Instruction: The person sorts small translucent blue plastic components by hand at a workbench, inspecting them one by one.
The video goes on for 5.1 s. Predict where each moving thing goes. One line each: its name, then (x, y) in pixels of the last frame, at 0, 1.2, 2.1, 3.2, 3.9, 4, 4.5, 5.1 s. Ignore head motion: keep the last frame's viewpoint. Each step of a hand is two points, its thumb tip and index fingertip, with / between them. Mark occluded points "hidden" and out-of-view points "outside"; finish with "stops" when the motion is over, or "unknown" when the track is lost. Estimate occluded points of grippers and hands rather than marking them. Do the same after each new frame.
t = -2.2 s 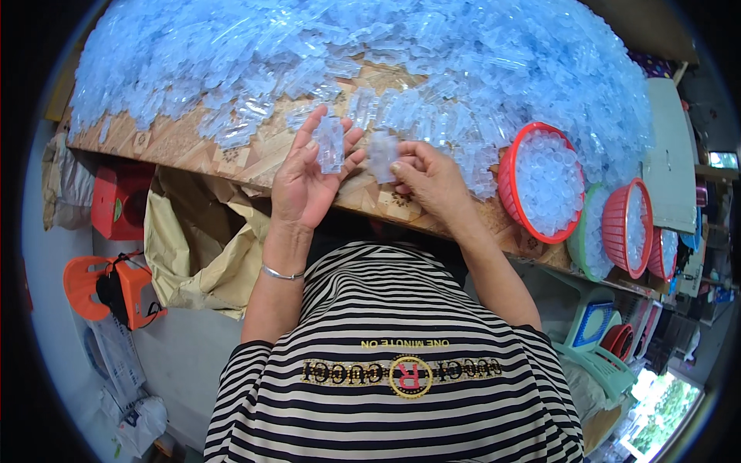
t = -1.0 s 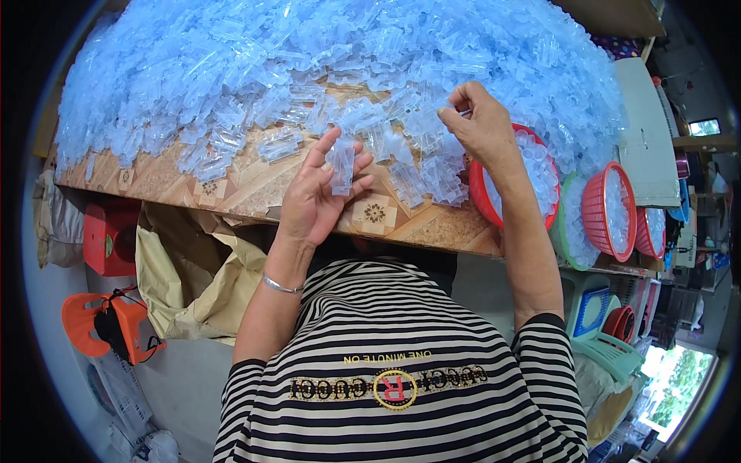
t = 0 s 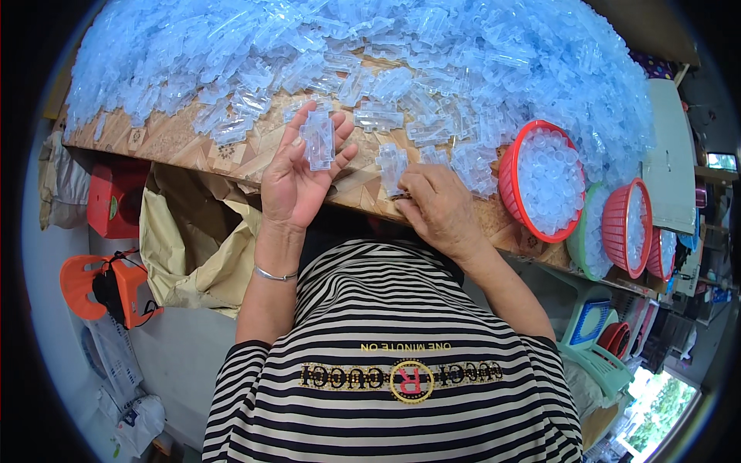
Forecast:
translucent blue plastic shell: (320, 139) (364, 155) (336, 148) (372, 161) (371, 165) (372, 164) (365, 160) (349, 150)
translucent blue plastic shell: (393, 169) (379, 154) hidden hidden hidden hidden hidden hidden
translucent blue plastic shell: hidden hidden (438, 171) hidden (403, 157) (403, 157) (397, 155) (418, 128)
left hand: (301, 139)/(313, 104) (345, 148)/(363, 110) (317, 143)/(329, 107) (356, 154)/(371, 122) (360, 157)/(371, 129) (360, 157)/(371, 129) (349, 153)/(364, 124) (336, 145)/(347, 114)
right hand: (409, 201)/(410, 178) (373, 197)/(379, 119) (501, 77)/(508, 64) (430, 173)/(411, 158) (416, 184)/(403, 137) (414, 181)/(400, 133) (405, 184)/(398, 126) (421, 152)/(427, 100)

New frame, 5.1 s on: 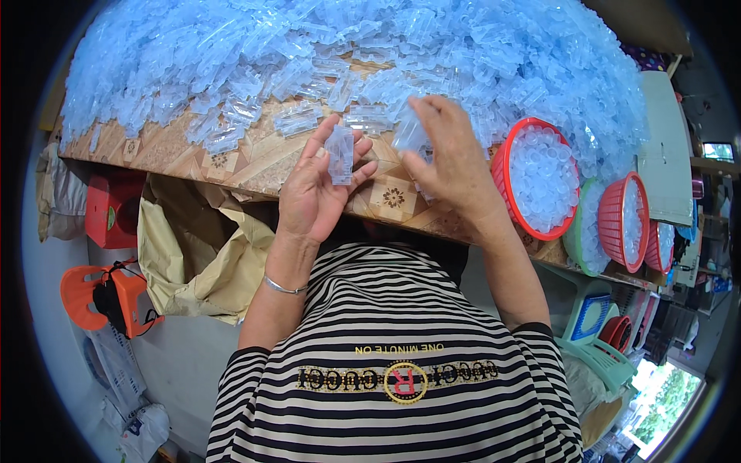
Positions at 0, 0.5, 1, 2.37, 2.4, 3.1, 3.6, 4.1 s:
translucent blue plastic shell: (340, 154) (283, 157) (277, 156) (347, 149) (348, 151) (347, 152) (343, 155) (317, 147)
translucent blue plastic shell: (298, 118) (298, 118) (332, 139) hidden hidden hidden hidden hidden
translucent blue plastic shell: hidden hidden hidden hidden hidden (433, 176) (433, 176) (384, 182)
left hand: (327, 150)/(337, 119) (263, 153)/(273, 130) (253, 154)/(263, 129) (334, 149)/(340, 118) (333, 149)/(340, 118) (329, 147)/(341, 119) (321, 150)/(338, 120) (296, 146)/(311, 113)
right hand: (412, 153)/(416, 101) (332, 122)/(323, 105) (351, 148)/(356, 140) (386, 171)/(385, 141) (386, 172)/(385, 143) (389, 253)/(365, 238) (380, 243)/(373, 229) (395, 181)/(370, 151)

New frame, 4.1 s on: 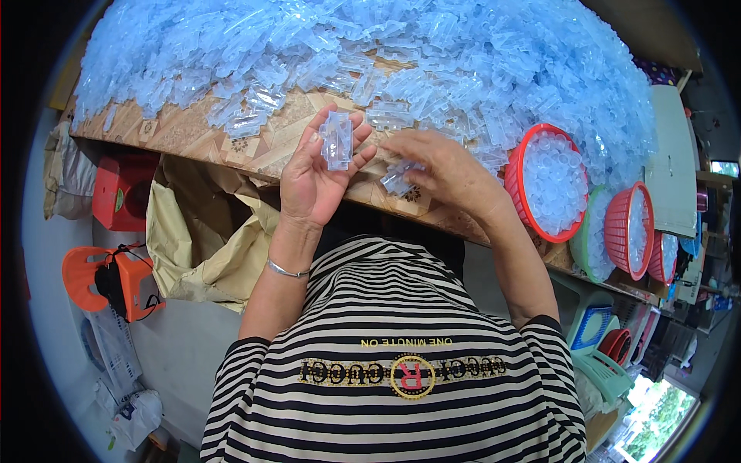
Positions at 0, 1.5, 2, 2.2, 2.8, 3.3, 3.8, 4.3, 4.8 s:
translucent blue plastic shell: (337, 140) (389, 168) (393, 168) (395, 166) (402, 178) (407, 174) (407, 169) (420, 176) (416, 177)
translucent blue plastic shell: (399, 177) (400, 165) (402, 165) (404, 163) (411, 173) (416, 172) (413, 168) (424, 173) (420, 175)
small translucent plastic cap: hidden hidden hidden hidden hidden hidden hidden (483, 174) (446, 178)
left hand: (317, 137)/(332, 107) (372, 151)/(396, 120) (378, 151)/(401, 121) (378, 146)/(403, 122) (410, 197)/(387, 116) (414, 191)/(406, 147) (411, 185)/(410, 151) (420, 191)/(419, 160) (420, 194)/(418, 162)
right hand: (410, 177)/(388, 147) (402, 204)/(402, 139) (403, 205)/(402, 142) (402, 201)/(403, 143) (417, 183)/(414, 143) (433, 178)/(436, 144) (535, 160)/(537, 150) (483, 171)/(483, 161) (448, 179)/(443, 163)

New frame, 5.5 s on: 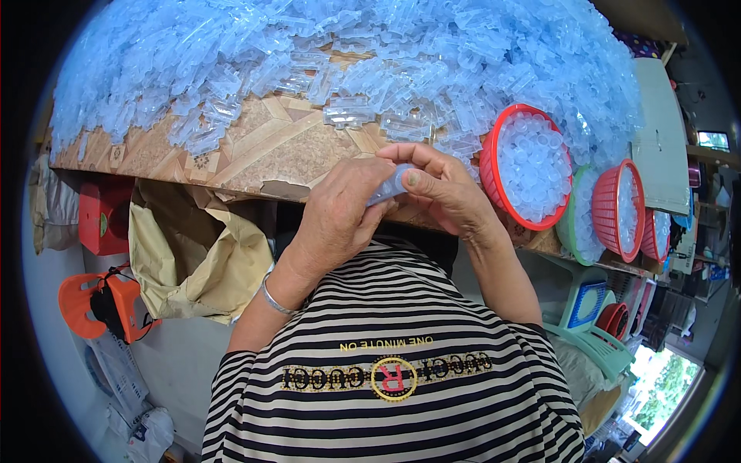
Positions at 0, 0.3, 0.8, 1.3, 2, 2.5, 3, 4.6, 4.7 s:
translucent blue plastic shell: (389, 186) (394, 188) (364, 187) (170, 227) hidden hidden hidden hidden hidden
translucent blue plastic shell: (391, 184) (397, 186) (367, 184) (172, 225) hidden hidden hidden hidden hidden
small translucent plastic cap: (405, 176) (408, 178) (378, 176) (175, 219) hidden hidden hidden hidden hidden
translucent blue plastic shell: hidden hidden hidden (316, 91) (321, 88) (313, 196) (303, 154) (275, 144) (274, 143)
translucent blue plastic shell: hidden hidden hidden hidden hidden hidden (356, 83) (368, 119) (362, 120)
left hand: (388, 202)/(393, 170) (388, 206)/(396, 177) (352, 201)/(355, 171) (173, 223)/(165, 227) (171, 186)/(166, 178) (293, 168)/(318, 161) (276, 142)/(302, 129) (261, 156)/(265, 115) (259, 156)/(263, 115)
right hand: (407, 175)/(381, 162) (402, 182)/(384, 159) (375, 177)/(359, 151) (320, 102)/(325, 78) (331, 108)/(332, 90) (350, 195)/(324, 180) (355, 92)/(367, 60) (365, 122)/(366, 96) (358, 127)/(361, 100)

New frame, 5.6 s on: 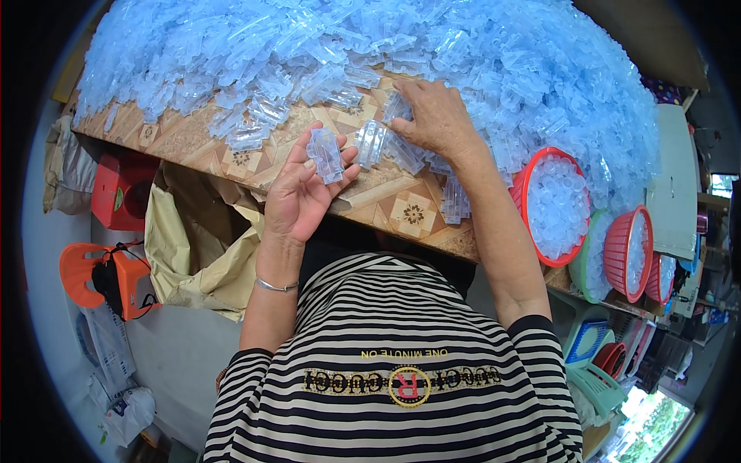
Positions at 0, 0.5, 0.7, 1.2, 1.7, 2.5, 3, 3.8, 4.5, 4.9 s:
translucent blue plastic shell: (325, 155) (328, 152) (339, 157) (368, 170) (390, 167) (399, 187) (399, 187) (405, 185) (410, 191) (409, 197)
translucent blue plastic shell: hidden (401, 66) (399, 67) (378, 150) (400, 164) (408, 184) (408, 184) (415, 184) (419, 188) (416, 193)
right hand: (396, 123)/(403, 86) (412, 72)/(415, 65) (411, 64)/(417, 61) (392, 168)/(387, 159) (391, 203)/(403, 136) (405, 220)/(402, 154) (406, 220)/(403, 156) (408, 222)/(416, 154) (407, 227)/(418, 166) (409, 226)/(420, 175)

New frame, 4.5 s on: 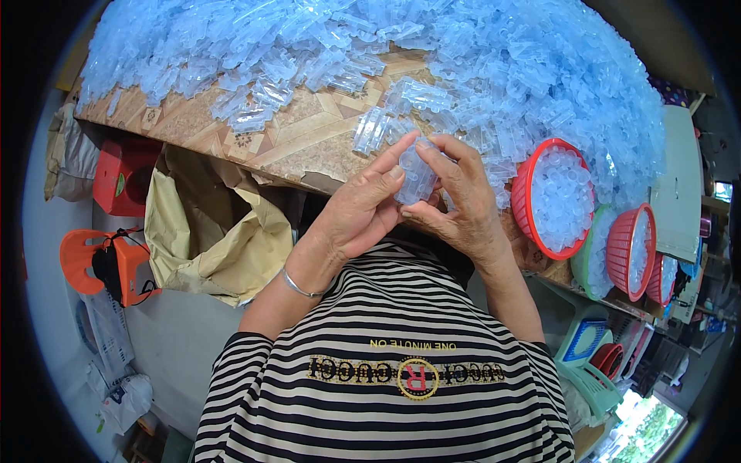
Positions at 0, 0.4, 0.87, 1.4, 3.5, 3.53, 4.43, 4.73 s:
translucent blue plastic shell: (412, 174) (411, 180) (415, 183) (415, 196) (439, 199) (440, 199) (247, 144) (205, 196)
translucent blue plastic shell: (421, 171) (418, 176) (422, 179) (423, 192) (443, 197) (444, 196) (250, 143) (207, 195)
left hand: (402, 168)/(416, 137) (433, 193)/(415, 135) (421, 195)/(418, 164) (421, 209)/(418, 177) (430, 214)/(440, 184) (430, 214)/(440, 185) (255, 157)/(230, 141) (209, 194)/(199, 191)
right hand: (408, 211)/(420, 148) (410, 211)/(422, 157) (432, 190)/(434, 146) (425, 197)/(429, 167) (453, 193)/(432, 172) (453, 193)/(432, 173) (413, 170)/(415, 138) (376, 153)/(382, 109)

